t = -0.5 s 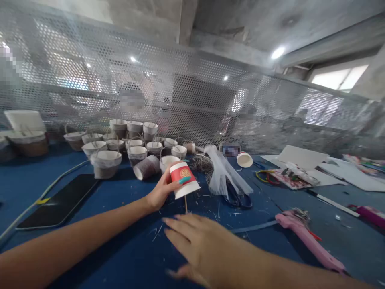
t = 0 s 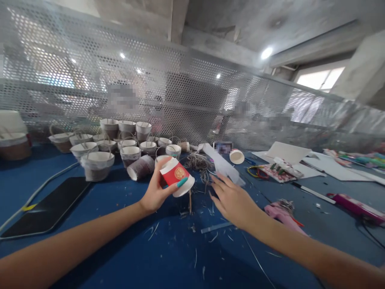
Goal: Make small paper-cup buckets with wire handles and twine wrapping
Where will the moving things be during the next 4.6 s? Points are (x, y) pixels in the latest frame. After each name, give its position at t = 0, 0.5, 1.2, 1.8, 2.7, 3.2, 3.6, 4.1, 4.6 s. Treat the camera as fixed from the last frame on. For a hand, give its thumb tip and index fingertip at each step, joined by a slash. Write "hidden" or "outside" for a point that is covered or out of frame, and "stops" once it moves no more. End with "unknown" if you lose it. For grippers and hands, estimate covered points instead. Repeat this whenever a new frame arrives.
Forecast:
red paper cup: (177, 177) (183, 183) (178, 187) (182, 189) (171, 175) (179, 174) (186, 188) (186, 197) (186, 198)
blue-handled scissors: (229, 192) (229, 192) (229, 192) (231, 186) (236, 167) (228, 187) (217, 183) (217, 188) (217, 190)
left hand: (180, 184)/(172, 159) (184, 183)/(180, 163) (179, 195)/(172, 170) (184, 199)/(178, 175) (168, 178)/(164, 171) (175, 182)/(174, 175) (188, 197)/(189, 186) (193, 212)/(191, 195) (191, 212)/(191, 198)
right hand: (210, 196)/(208, 187) (289, 230)/(286, 221) (247, 198)/(246, 193) unknown

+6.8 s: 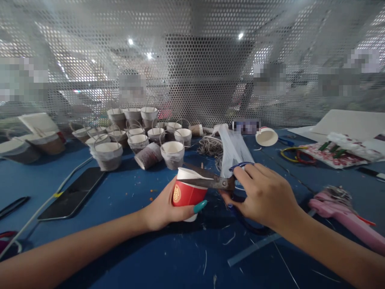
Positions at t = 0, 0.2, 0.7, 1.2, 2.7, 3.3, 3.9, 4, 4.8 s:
white paper cup rim strip: hidden hidden hidden hidden (208, 174) (212, 181) (212, 180) (212, 177) (213, 173)
left hand: (203, 208)/(203, 184) (205, 206)/(202, 184) (204, 205)/(200, 184) (202, 201)/(196, 178) (201, 204)/(194, 177) (203, 206)/(195, 177) (201, 206)/(194, 177) stops
right hand: (221, 187)/(234, 177) (223, 186)/(237, 182) (224, 184)/(241, 184) (226, 181)/(244, 183) (226, 184)/(243, 186) (221, 191)/(235, 180) (222, 189)/(238, 187) (223, 189)/(239, 187) (222, 186)/(233, 180)

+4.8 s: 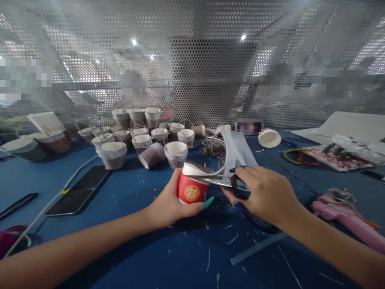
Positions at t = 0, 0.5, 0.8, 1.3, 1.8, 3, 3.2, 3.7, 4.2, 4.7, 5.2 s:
red paper cup: (193, 186) (194, 188) (194, 188) (193, 187) (192, 185) (192, 187) (192, 186) (191, 182) (192, 184) (191, 182) (190, 179)
white paper cup rim strip: (217, 173) (218, 173) (218, 172) (218, 170) (215, 167) (220, 171) (220, 170) (223, 166) (222, 166) (221, 163) (218, 161)
left hand: (207, 205)/(195, 175) (208, 214)/(196, 177) (208, 212)/(195, 177) (209, 208)/(194, 176) (207, 202)/(191, 175) (204, 205)/(187, 173) (203, 204)/(185, 171) (202, 199)/(195, 176) (201, 199)/(192, 176) (199, 196)/(189, 176) (197, 194)/(194, 174)
right hand: (225, 187)/(236, 180) (225, 188)/(237, 183) (227, 185)/(240, 184) (228, 183)/(244, 187) (229, 183)/(247, 186) (228, 189)/(244, 190) (228, 188)/(246, 191) (229, 184)/(242, 184) (229, 186)/(241, 184) (228, 186)/(246, 189) (228, 184)/(247, 188)

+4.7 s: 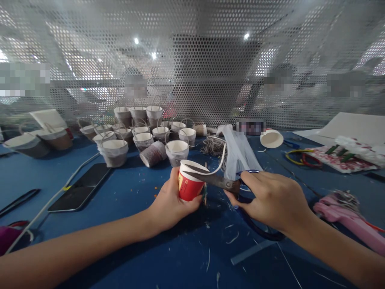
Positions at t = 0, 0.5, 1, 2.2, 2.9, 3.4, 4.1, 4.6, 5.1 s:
white paper cup rim strip: (222, 162) (219, 160) (225, 162) (222, 159) (220, 159) (217, 155) (224, 159) (214, 152) (221, 161)
left hand: (200, 195)/(190, 175) (198, 193)/(195, 173) (203, 197)/(196, 178) (203, 196)/(192, 176) (201, 197)/(189, 175) (203, 199)/(199, 178) (203, 199)/(194, 175) (202, 194)/(191, 171) (204, 202)/(191, 172)
right hand: (230, 186)/(247, 189) (229, 184)/(248, 188) (229, 185)/(242, 185) (228, 187)/(243, 187) (227, 192)/(245, 194) (226, 188)/(242, 187) (226, 189)/(240, 190) (226, 189)/(243, 190) (225, 195)/(236, 190)

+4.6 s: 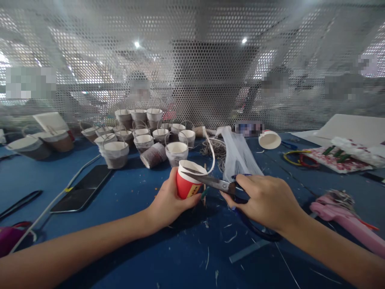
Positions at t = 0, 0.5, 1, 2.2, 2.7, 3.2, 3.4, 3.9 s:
white paper cup rim strip: (213, 153) (220, 162) (214, 156) (216, 158) (207, 152) (213, 155) (211, 154) (203, 153)
left hand: (201, 194)/(190, 172) (203, 202)/(191, 173) (201, 199)/(187, 170) (202, 198)/(193, 176) (199, 193)/(186, 173) (199, 199)/(188, 170) (199, 197)/(187, 170) (198, 194)/(185, 169)

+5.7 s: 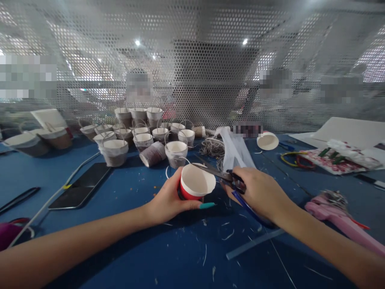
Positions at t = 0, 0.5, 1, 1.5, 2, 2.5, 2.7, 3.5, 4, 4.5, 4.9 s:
red paper cup: (197, 183) (198, 189) (195, 189) (195, 189) (196, 188) (189, 193) (190, 192) stops
left hand: (203, 203)/(197, 170) (204, 214)/(203, 178) (202, 216)/(202, 180) (201, 219)/(202, 188) (197, 216)/(200, 186) (189, 223)/(200, 197) (188, 226)/(200, 201) (189, 221)/(199, 174) (192, 216)/(202, 182) (194, 216)/(203, 186) (192, 219)/(200, 177)
right hand: (226, 183)/(235, 184) (225, 187)/(234, 182) (224, 190)/(233, 180) (227, 187)/(238, 184) (228, 187)/(239, 188) (221, 188)/(229, 181) (222, 184)/(229, 180) (225, 183)/(235, 176) (225, 187)/(235, 179) (223, 189)/(237, 187) (224, 189)/(237, 181)

